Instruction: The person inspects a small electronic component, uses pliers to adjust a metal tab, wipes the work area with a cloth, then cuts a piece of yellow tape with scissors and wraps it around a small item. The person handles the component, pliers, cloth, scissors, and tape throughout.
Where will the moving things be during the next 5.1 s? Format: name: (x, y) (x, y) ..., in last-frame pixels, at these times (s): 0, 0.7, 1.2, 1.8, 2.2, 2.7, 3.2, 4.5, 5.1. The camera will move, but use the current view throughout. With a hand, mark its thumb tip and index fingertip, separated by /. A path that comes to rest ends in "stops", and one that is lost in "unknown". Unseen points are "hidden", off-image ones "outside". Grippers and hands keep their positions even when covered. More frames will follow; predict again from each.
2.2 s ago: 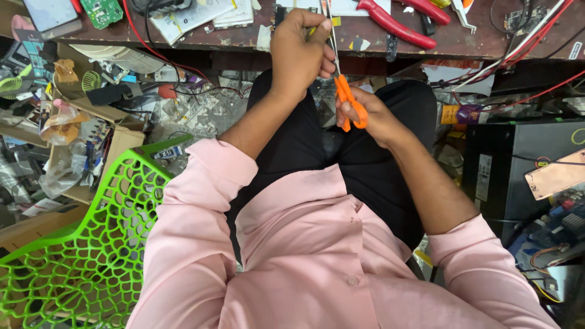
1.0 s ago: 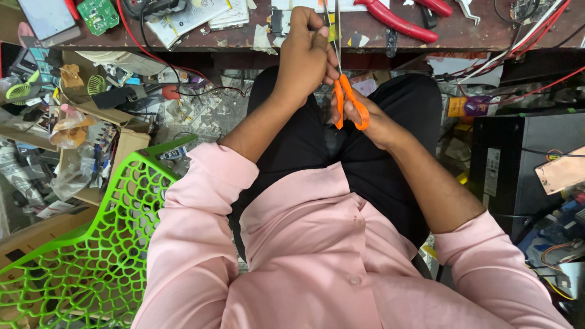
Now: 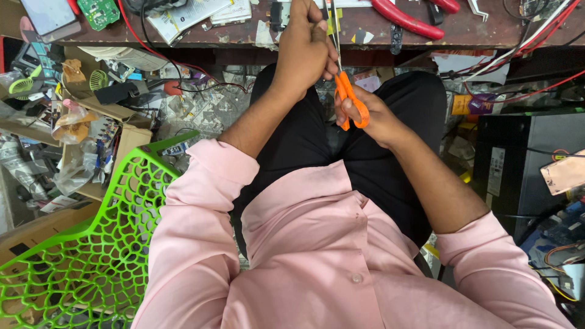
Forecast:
orange-handled scissors: (341, 75) (352, 71) (344, 79) (345, 80) (343, 79) (338, 79) (440, 58) (485, 20) (485, 20)
small silver and black component: (280, 15) (280, 15) (280, 15) (280, 15) (280, 15) (280, 15) (280, 15) (318, 112) (332, 158)
left hand: (322, 22)/(319, 17) (321, 10)/(314, 11) (332, 24)/(329, 41) (332, 26)/(330, 43) (330, 23)/(329, 39) (323, 9)/(323, 25) outside (344, 135)/(325, 73) (355, 204)/(333, 117)
right hand: (337, 93)/(330, 99) (360, 92)/(336, 96) (339, 103)/(325, 96) (340, 100)/(326, 97) (337, 100)/(330, 101) (331, 101)/(325, 101) (412, 80)/(439, 53) (345, 117)/(359, 75) (345, 170)/(355, 118)

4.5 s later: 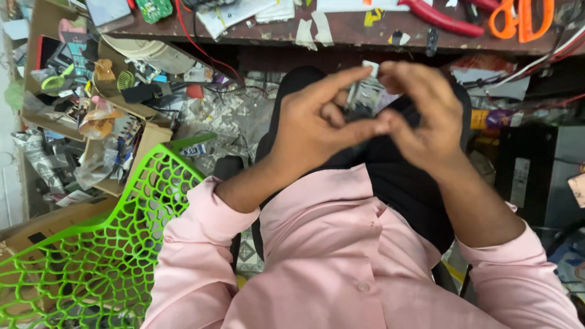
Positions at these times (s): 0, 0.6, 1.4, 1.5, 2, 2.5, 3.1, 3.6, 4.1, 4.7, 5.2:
small yellow-taped piece: (371, 17) (371, 17) (371, 17) (371, 17) (379, 23) (372, 44) (409, 57) (408, 62) (400, 65) (396, 53) (402, 65)
small silver and black component: (364, 97) (378, 140) (311, 20) (312, 18) (317, 21) stops
left hand: (382, 126)/(367, 65) (392, 192)/(377, 103) (311, 40)/outside (318, 44)/outside (371, 52)/(373, 11) (359, 50)/(366, 38) (396, 65)/(399, 55) (398, 73)/(402, 63) (390, 73)/(392, 68) (382, 57)/(386, 48) (391, 68)/(393, 54)
right hand: (380, 111)/(398, 69) (380, 161)/(394, 109) (399, 57)/(400, 44) (402, 57)/(402, 49) (420, 54)/(425, 52) (416, 54)/(424, 45) (406, 67)/(417, 42) (403, 69)/(407, 53) (396, 72)/(400, 59) (422, 58)/(418, 54) (404, 71)/(397, 66)

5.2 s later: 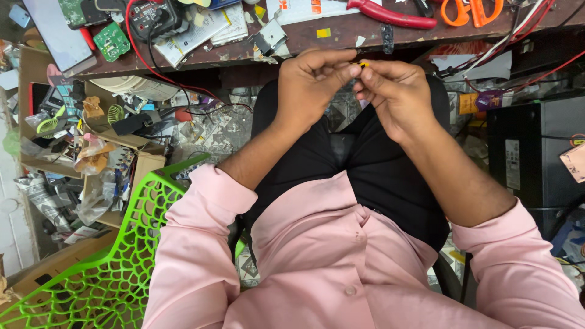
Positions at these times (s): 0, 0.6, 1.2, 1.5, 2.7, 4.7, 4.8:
small yellow-taped piece: (362, 65) (348, 78) (337, 65) (348, 75) (351, 82) hidden hidden
left hand: (353, 70)/(353, 55) (342, 82)/(342, 74) (333, 74)/(331, 66) (343, 84)/(341, 76) (350, 90)/(349, 72) (342, 81)/(342, 78) (343, 81)/(343, 78)
right hand: (368, 70)/(361, 66) (358, 75)/(351, 70) (355, 81)/(357, 66) (361, 81)/(355, 72) (360, 82)/(358, 74) unknown

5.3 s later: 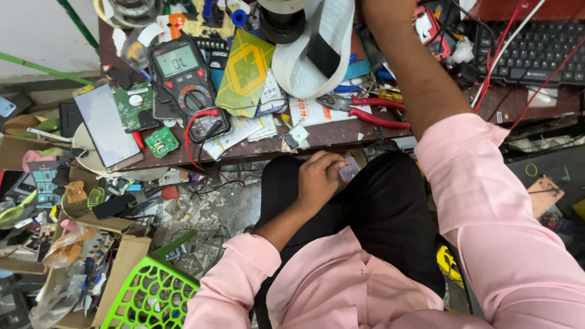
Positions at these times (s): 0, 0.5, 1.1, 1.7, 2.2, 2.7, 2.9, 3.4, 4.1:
small yellow-taped piece: hidden hidden (400, 183) (388, 228) (391, 250) (370, 248) (387, 249) (402, 233) (383, 239)
masking tape roll: hidden (390, 17) (410, 159) (418, 197) (425, 207) (413, 205) (413, 200) (412, 175) (403, 187)
left hand: (341, 162)/(342, 159) (337, 160)/(337, 159) (394, 179)/(396, 182) (386, 217)/(387, 216) (380, 237)/(390, 236) (369, 235)/(373, 235) (373, 237)/(385, 237) (394, 228)/(397, 226) (374, 231)/(379, 231)

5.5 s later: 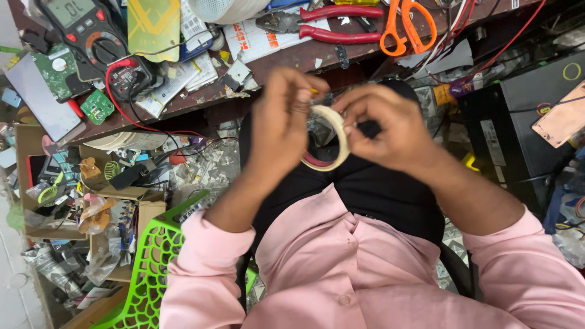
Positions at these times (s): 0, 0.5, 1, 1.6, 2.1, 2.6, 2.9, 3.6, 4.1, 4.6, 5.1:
small yellow-taped piece: (314, 90) (295, 76) (281, 65) (311, 88) (338, 108) (324, 96) (322, 94) (320, 90) (336, 98) (342, 105) (332, 98)
masking tape roll: (322, 138) (313, 156) (285, 126) outside hidden hidden hidden hidden hidden hidden hidden
small piece of white masking tape: (346, 129) (339, 145) (332, 161) (378, 50) (346, 102) (320, 107) (332, 105) (358, 101) (346, 111) (349, 113) (346, 122)
left hand: (311, 88)/(310, 87) (321, 101)/(316, 94) (276, 63)/(273, 65) outside (332, 106)/(334, 103) (316, 95)/(318, 91) (328, 102)/(326, 97) (314, 92)/(315, 86) (324, 103)/(330, 96) (331, 109)/(336, 103) (325, 104)/(328, 97)
right hand: (347, 128)/(351, 122) (333, 149)/(333, 138) (344, 175)/(341, 166) (383, 57)/(396, 56) (347, 107)/(361, 101) (348, 110)/(343, 100) (338, 116)/(340, 97) (342, 104)/(348, 97) (345, 113)/(349, 103) (350, 115)/(357, 101) (347, 122)/(354, 112)

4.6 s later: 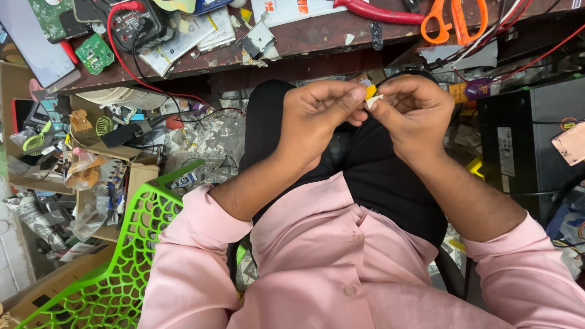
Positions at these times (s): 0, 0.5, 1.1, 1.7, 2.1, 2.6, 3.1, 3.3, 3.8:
small yellow-taped piece: (370, 91) (360, 82) (375, 99) (371, 96) (365, 99) (372, 114) (374, 100) (371, 108) (378, 108)
small piece of white masking tape: (374, 101) (369, 111) (375, 109) (373, 101) (366, 99) (372, 115) (374, 100) (371, 108) (378, 108)
left hand: (357, 95)/(363, 88) (351, 88)/(356, 81) (363, 101)/(367, 97) (367, 105)/(365, 97) (355, 92)/(361, 95) (367, 108)/(370, 104) (368, 104)/(371, 99) (363, 112)/(366, 111) (369, 114)/(373, 111)
right hand: (375, 104)/(385, 90) (370, 111)/(379, 101) (375, 107)/(388, 85) (369, 103)/(375, 99) (366, 107)/(374, 92) (369, 108)/(382, 94) (368, 104)/(389, 89) (366, 114)/(383, 96) (370, 107)/(386, 99)

